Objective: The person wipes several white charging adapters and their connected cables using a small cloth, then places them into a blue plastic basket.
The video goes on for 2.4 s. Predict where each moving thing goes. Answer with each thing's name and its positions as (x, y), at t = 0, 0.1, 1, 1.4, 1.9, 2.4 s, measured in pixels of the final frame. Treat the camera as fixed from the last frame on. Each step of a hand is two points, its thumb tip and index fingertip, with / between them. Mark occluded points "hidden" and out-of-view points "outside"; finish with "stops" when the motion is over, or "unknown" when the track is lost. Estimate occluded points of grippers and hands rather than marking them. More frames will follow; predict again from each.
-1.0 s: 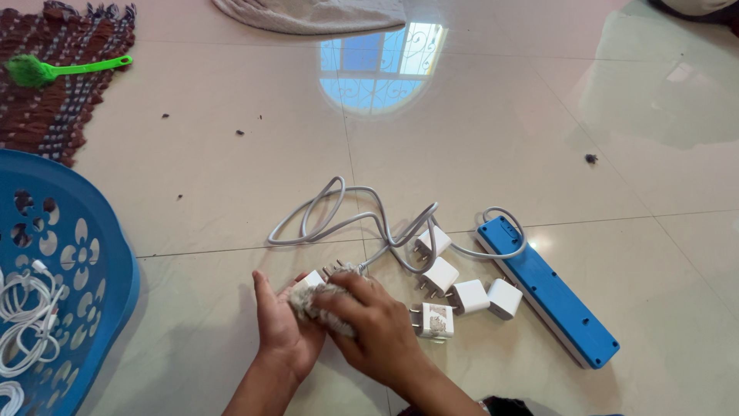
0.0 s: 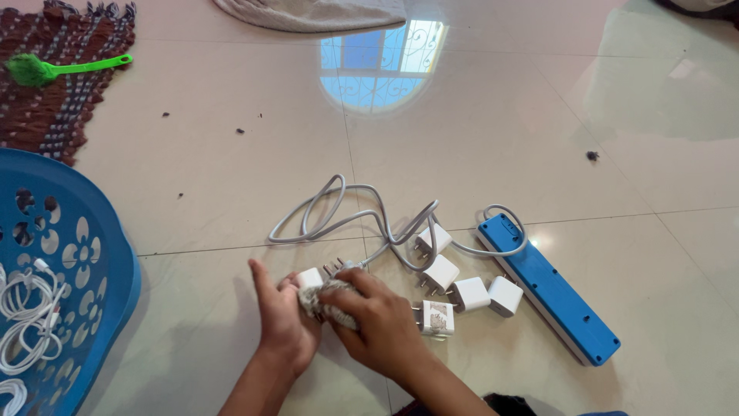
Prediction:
white charging adapter: (308, 282) (305, 283) (332, 304) (322, 296) (320, 287) (315, 282)
small grey-white cloth: (327, 302) (320, 307) (346, 282) (341, 290) (337, 300) (330, 302)
left hand: (248, 266)/(311, 268) (243, 266)/(307, 267) (281, 267)/(334, 272) (271, 262)/(329, 268) (271, 263)/(322, 272) (255, 265)/(322, 264)
right hand: (334, 318)/(322, 295) (330, 326)/(320, 305) (348, 299)/(342, 276) (340, 308)/(333, 285) (343, 320)/(332, 302) (337, 323)/(326, 301)

